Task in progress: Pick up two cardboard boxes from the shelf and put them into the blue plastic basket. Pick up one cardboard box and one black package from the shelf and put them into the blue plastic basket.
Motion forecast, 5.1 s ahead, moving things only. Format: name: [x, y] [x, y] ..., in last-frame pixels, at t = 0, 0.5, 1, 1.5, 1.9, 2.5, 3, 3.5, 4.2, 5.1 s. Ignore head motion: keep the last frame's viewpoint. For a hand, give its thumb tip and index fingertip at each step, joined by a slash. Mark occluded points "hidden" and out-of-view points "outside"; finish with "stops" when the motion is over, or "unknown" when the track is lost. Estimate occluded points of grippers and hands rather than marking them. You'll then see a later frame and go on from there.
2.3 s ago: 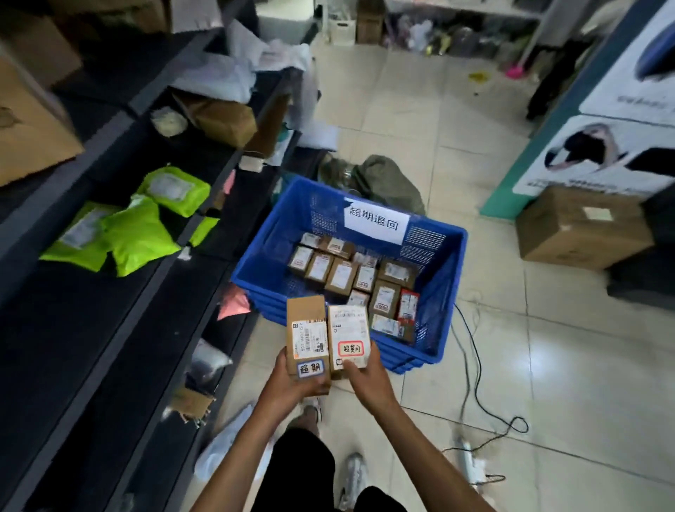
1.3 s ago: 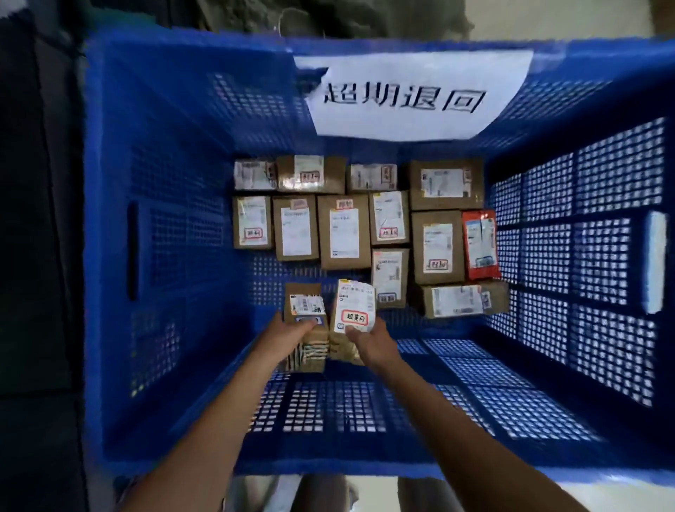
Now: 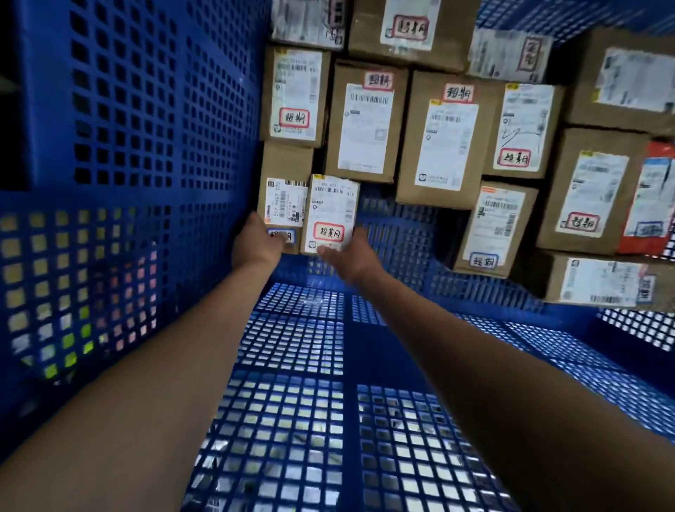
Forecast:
small cardboard box with white label and red-bordered sticker: [330, 215] [334, 272] [306, 282] [308, 278] [285, 277] [283, 280] hidden hidden hidden hidden
left hand: [281, 234]/[268, 224] [260, 222]/[254, 211] [275, 262]/[283, 250] [270, 258]/[278, 247] [263, 276]/[263, 247] [260, 300]/[254, 268] unknown
right hand: [320, 248]/[342, 235] [355, 300]/[363, 269] [335, 278]/[321, 263] [346, 275]/[333, 257] [310, 282]/[304, 260] [323, 292]/[338, 247] unknown

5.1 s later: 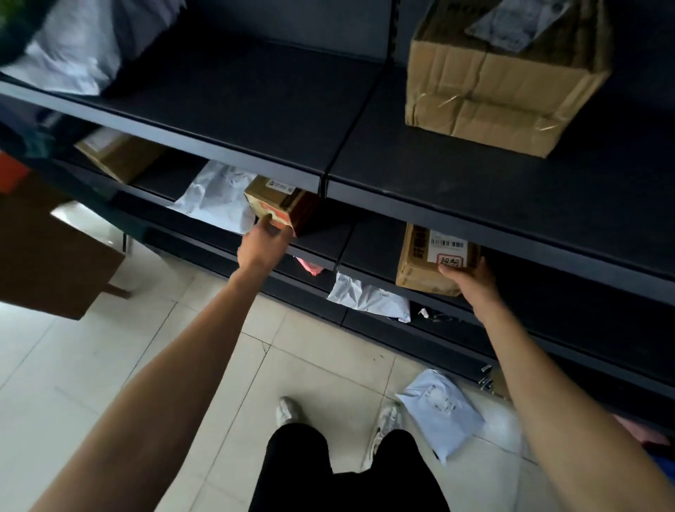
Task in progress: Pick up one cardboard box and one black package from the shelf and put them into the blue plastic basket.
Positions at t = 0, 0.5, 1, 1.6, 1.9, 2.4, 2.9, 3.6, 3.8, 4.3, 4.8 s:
printed cardboard box with round blue sticker: [438, 259] [365, 269] [279, 316] [309, 389] [337, 371] [364, 365] [405, 405] outside outside outside outside
black plastic package: [432, 315] [432, 315] [432, 315] [432, 315] [432, 315] [432, 315] [432, 315] [507, 448] outside outside outside
left hand: [290, 225]/[275, 216] [309, 252]/[305, 234] [248, 348]/[249, 307] [280, 412]/[286, 379] [314, 383]/[320, 358] [339, 327]/[338, 317] [423, 313]/[418, 320] [487, 438]/[484, 428] [569, 507]/[570, 491] outside outside
right hand: [434, 265]/[465, 257] [333, 305]/[352, 287] [253, 362]/[284, 346] [273, 433]/[305, 420] [311, 399]/[337, 388] [338, 386]/[363, 380] [374, 421]/[396, 423] outside outside outside outside

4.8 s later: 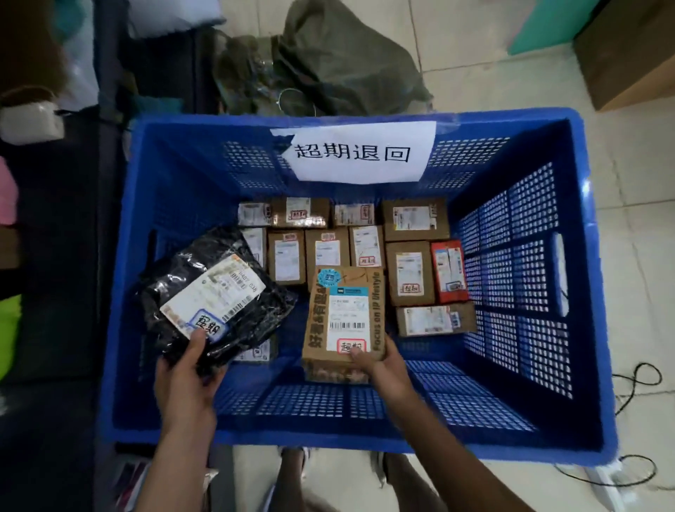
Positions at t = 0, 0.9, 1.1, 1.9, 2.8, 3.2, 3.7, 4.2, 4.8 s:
printed cardboard box with round blue sticker: [345, 320] [279, 316] [285, 325] stops
black plastic package: [215, 299] [213, 284] [225, 285] [335, 324] [340, 339] [343, 330] [337, 322] [336, 322] [332, 317]
left hand: [200, 332]/[192, 329] [197, 301]/[187, 291] [209, 302]/[200, 294] [318, 325]/[313, 317] [327, 347]/[311, 355] [330, 335]/[320, 341] [324, 337]/[320, 308] [320, 336]/[323, 303] [313, 363]/[306, 325]
right hand: [350, 354]/[363, 332] [279, 344]/[302, 329] [283, 357]/[310, 340] [369, 313]/[368, 321] [357, 339]/[352, 326] [361, 325]/[359, 321] [358, 322]/[361, 309] [347, 341]/[349, 306] [341, 370]/[345, 325]

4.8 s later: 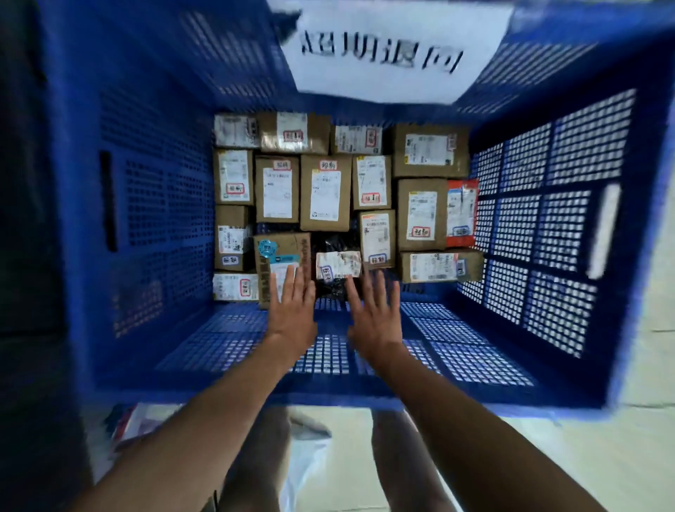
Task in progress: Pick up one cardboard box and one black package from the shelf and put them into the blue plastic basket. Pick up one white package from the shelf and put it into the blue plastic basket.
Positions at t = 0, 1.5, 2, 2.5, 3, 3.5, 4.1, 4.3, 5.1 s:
white plastic package with red-bordered sticker: hidden outside outside outside outside outside outside [463, 510] [461, 312]
left hand: [316, 315]/[308, 273] outside outside outside outside outside outside outside/[397, 492] [471, 299]/[408, 245]
right hand: [347, 323]/[353, 275] outside outside outside outside outside outside outside/[510, 435] [470, 318]/[452, 282]

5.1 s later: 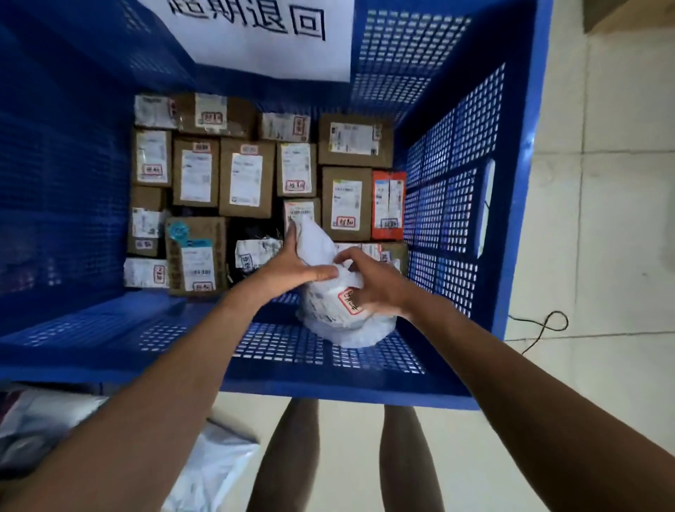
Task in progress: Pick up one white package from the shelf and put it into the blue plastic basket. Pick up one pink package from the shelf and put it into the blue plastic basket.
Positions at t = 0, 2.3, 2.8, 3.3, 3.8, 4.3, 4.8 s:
white plastic package with red-bordered sticker: [340, 290] hidden [353, 302] [350, 310] [350, 303] [362, 324] [362, 324]

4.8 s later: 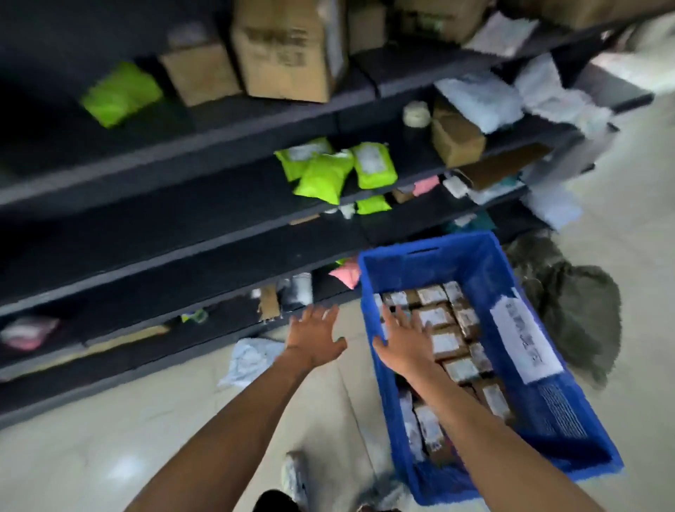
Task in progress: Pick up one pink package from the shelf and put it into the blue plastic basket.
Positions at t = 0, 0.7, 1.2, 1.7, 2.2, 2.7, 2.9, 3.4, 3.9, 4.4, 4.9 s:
pink package with white label: [28, 333] [28, 333] [28, 333] [21, 334] [47, 344] [136, 367] [167, 394] [267, 405] [333, 386] [402, 388] [409, 362]
left hand: [344, 339]/[335, 303] outside outside [9, 353]/outside [30, 358]/[27, 344] [107, 353]/[127, 328] [145, 387]/[178, 364] [246, 396]/[245, 390] [320, 383]/[336, 367] [401, 375]/[409, 365] [412, 346]/[415, 341]
right hand: [376, 334]/[386, 303] outside outside [19, 332]/[27, 318] [36, 358]/[49, 347] [131, 367]/[139, 356] [166, 391]/[175, 378] [271, 399]/[302, 413] [328, 382]/[364, 409] [404, 392]/[426, 396] [414, 361]/[429, 370]

